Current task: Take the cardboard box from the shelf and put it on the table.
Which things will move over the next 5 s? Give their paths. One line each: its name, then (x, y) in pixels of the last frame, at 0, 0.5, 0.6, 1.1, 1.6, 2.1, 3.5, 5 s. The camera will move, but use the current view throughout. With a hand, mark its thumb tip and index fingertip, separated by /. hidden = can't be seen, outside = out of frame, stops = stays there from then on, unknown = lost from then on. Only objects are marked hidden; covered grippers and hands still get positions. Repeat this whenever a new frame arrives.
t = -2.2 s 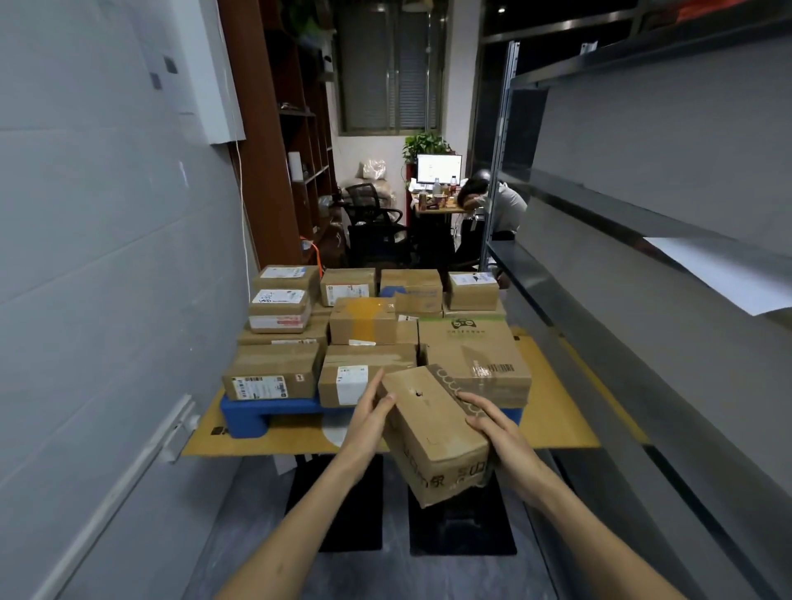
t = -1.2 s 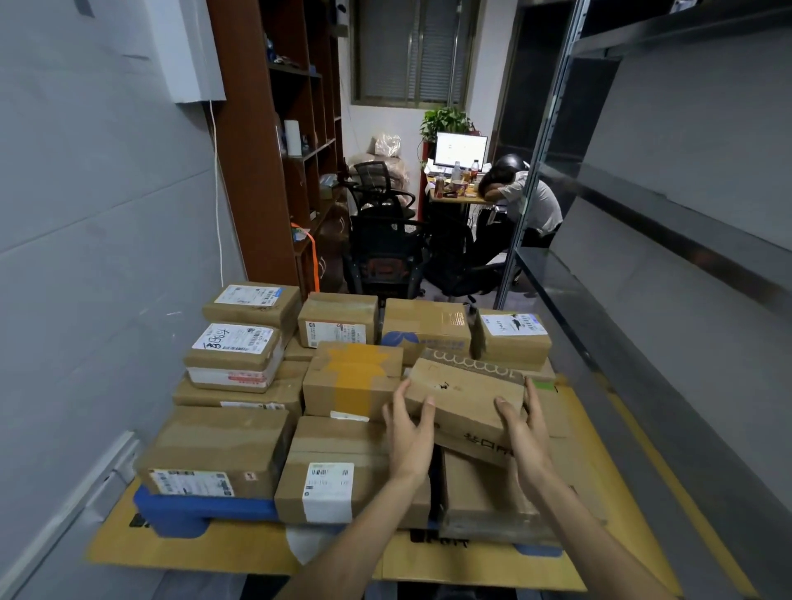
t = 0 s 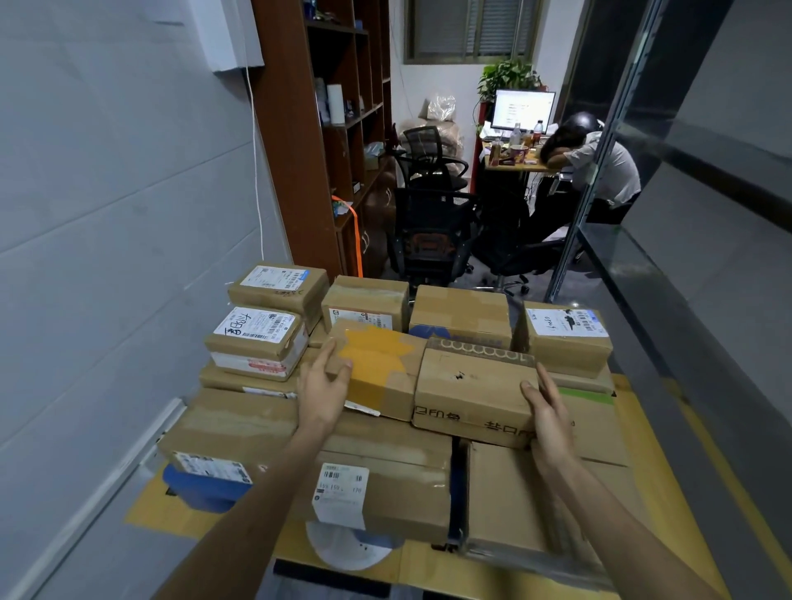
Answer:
cardboard box with black lettering and ring pattern: (475, 391) (447, 383) stops
cardboard box with yellow tape: (372, 367) (347, 360) (348, 360) (337, 359) (342, 364) stops
left hand: (348, 359)/(332, 339) (338, 361)/(312, 339) (341, 363)/(311, 340) (403, 370)/(385, 331) outside unknown
right hand: (521, 384)/(534, 361) (492, 372)/(505, 351) (494, 371)/(505, 351) (513, 391)/(539, 368) outside unknown

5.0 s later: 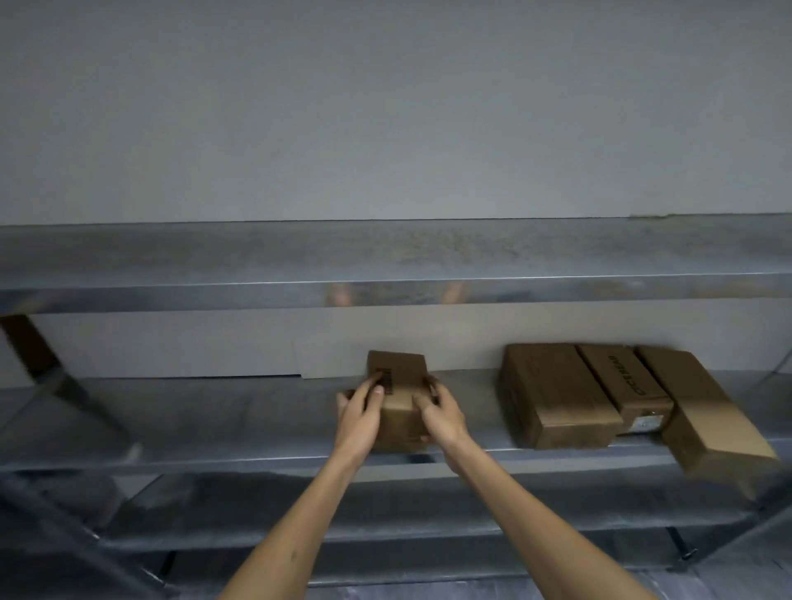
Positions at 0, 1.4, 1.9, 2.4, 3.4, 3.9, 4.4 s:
small cardboard box with barcode: (397, 398) outside outside outside outside outside outside
left hand: (377, 385)/(380, 372) outside unknown
right hand: (418, 393)/(426, 376) outside outside outside outside outside outside

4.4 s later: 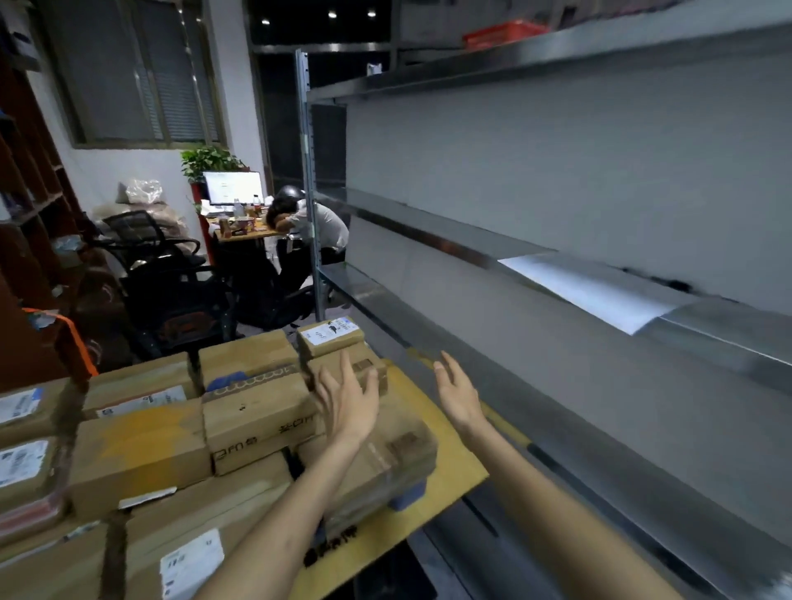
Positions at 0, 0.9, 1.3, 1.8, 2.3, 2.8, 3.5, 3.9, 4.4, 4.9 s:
left hand: (370, 369)/(340, 350) outside unknown

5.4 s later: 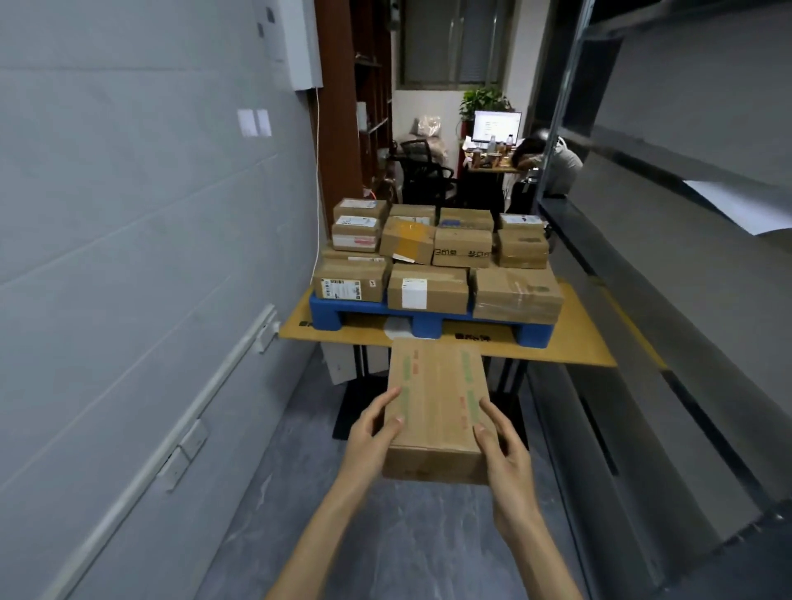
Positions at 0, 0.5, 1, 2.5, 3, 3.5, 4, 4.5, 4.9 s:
wide cardboard box with green-printed tape: (436, 409) (376, 339) (345, 282) (351, 258) stops
left hand: (402, 414)/(401, 386) (335, 296)/(327, 282) (304, 268)/(303, 263) (334, 252)/(324, 240) (405, 288)/(413, 269) (541, 594)/(589, 546) unknown
right hand: (476, 425)/(479, 399) (419, 318)/(412, 309) (380, 257)/(396, 253) (382, 258)/(398, 258) (435, 310)/(464, 315) outside unknown

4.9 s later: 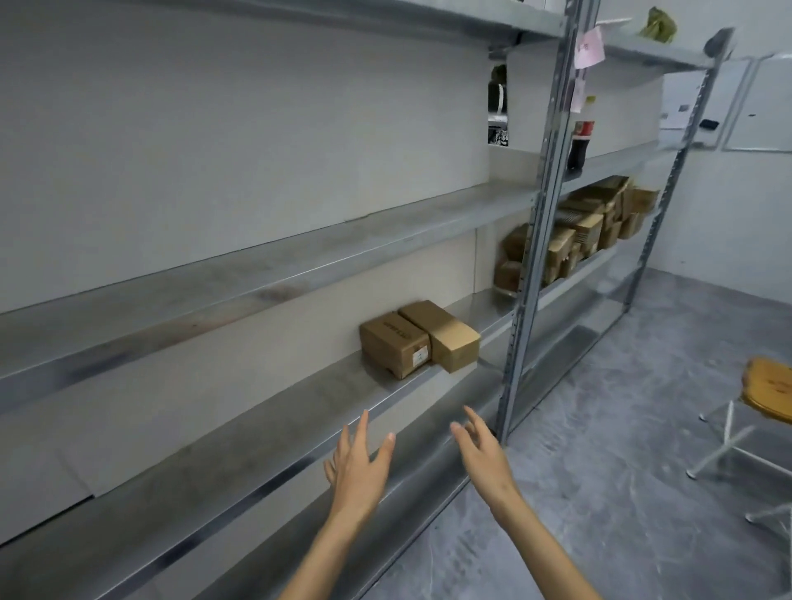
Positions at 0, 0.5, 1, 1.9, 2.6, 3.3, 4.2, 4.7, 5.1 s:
CECEBEAR cardboard box: (395, 344) (395, 344) (395, 338) (372, 361) outside hidden hidden hidden hidden
left hand: (388, 431)/(364, 407) (405, 359)/(379, 350) (405, 332)/(388, 327) (385, 355)/(374, 340) outside unknown
right hand: (454, 422)/(464, 403) (441, 350)/(444, 339) (417, 330)/(425, 321) (394, 344)/(383, 334) (251, 572)/(207, 543) unknown

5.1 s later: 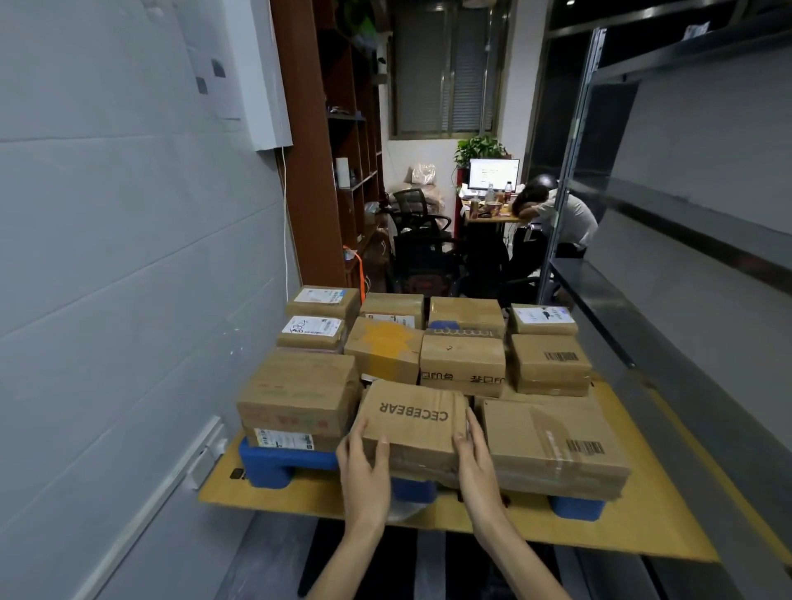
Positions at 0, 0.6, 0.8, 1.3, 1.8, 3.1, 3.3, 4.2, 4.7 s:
CECEBEAR cardboard box: (411, 429) (403, 390) (403, 389) (378, 403) hidden hidden hidden hidden hidden
left hand: (380, 435)/(364, 415) (390, 407)/(370, 391) (393, 408)/(370, 390) (428, 482)/(419, 442) outside unknown
right hand: (458, 427)/(468, 404) (442, 390)/(451, 376) (447, 390)/(457, 379) (505, 502)/(538, 486) unknown

